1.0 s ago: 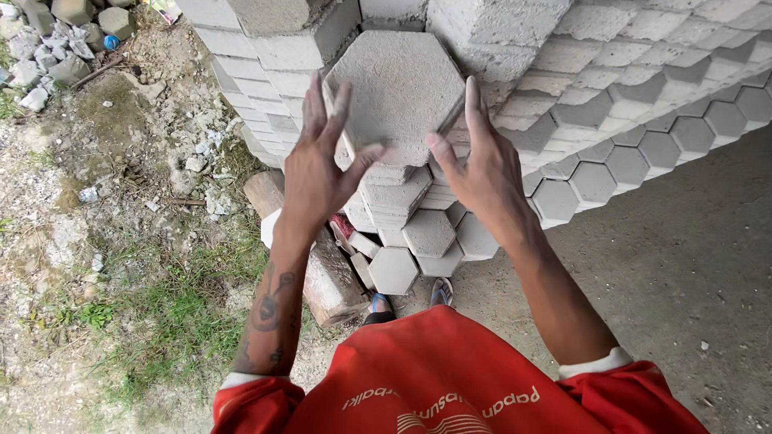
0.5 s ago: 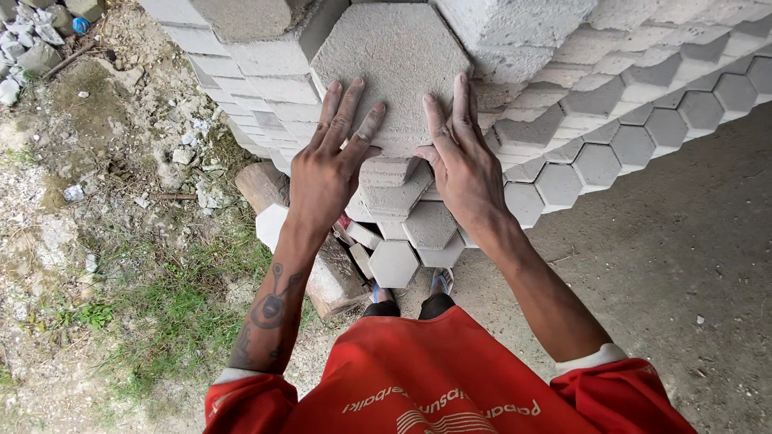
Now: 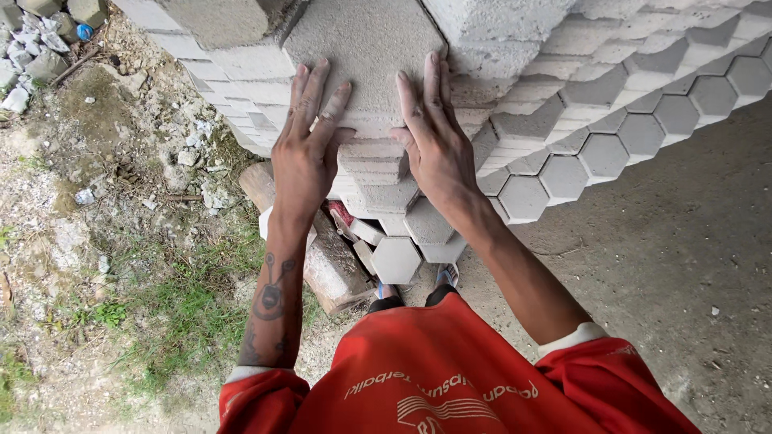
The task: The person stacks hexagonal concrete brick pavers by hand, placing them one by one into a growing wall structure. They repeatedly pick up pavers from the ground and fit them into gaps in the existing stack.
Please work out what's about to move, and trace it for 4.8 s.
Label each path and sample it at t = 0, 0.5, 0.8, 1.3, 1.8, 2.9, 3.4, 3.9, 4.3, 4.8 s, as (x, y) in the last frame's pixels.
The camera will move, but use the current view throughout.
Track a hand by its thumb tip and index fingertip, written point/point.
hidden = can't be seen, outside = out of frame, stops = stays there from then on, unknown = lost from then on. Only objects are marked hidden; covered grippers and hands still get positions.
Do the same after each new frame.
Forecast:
grey hexagonal concrete paver: (428, 223) (428, 223) (428, 223) (439, 227) (446, 237) (388, 113) (371, 61) (364, 16) (352, 7) hidden
left hand: (350, 123)/(349, 82) (409, 248)/(401, 236) (424, 247)/(412, 242) (432, 238)/(426, 241) (437, 240)/(423, 238) (338, 116)/(293, 105) (360, 159)/(310, 81) (329, 105)/(324, 42) (384, 178)/(340, 150) (581, 299)/(562, 279)
right hand: (390, 126)/(403, 75) (473, 214)/(472, 205) (462, 217)/(465, 211) (458, 224)/(464, 220) (465, 235)/(472, 234) (468, 135)/(484, 94) (404, 153)/(462, 58) (397, 101)/(436, 31) (458, 175)/(474, 132) (634, 327)/(627, 315)

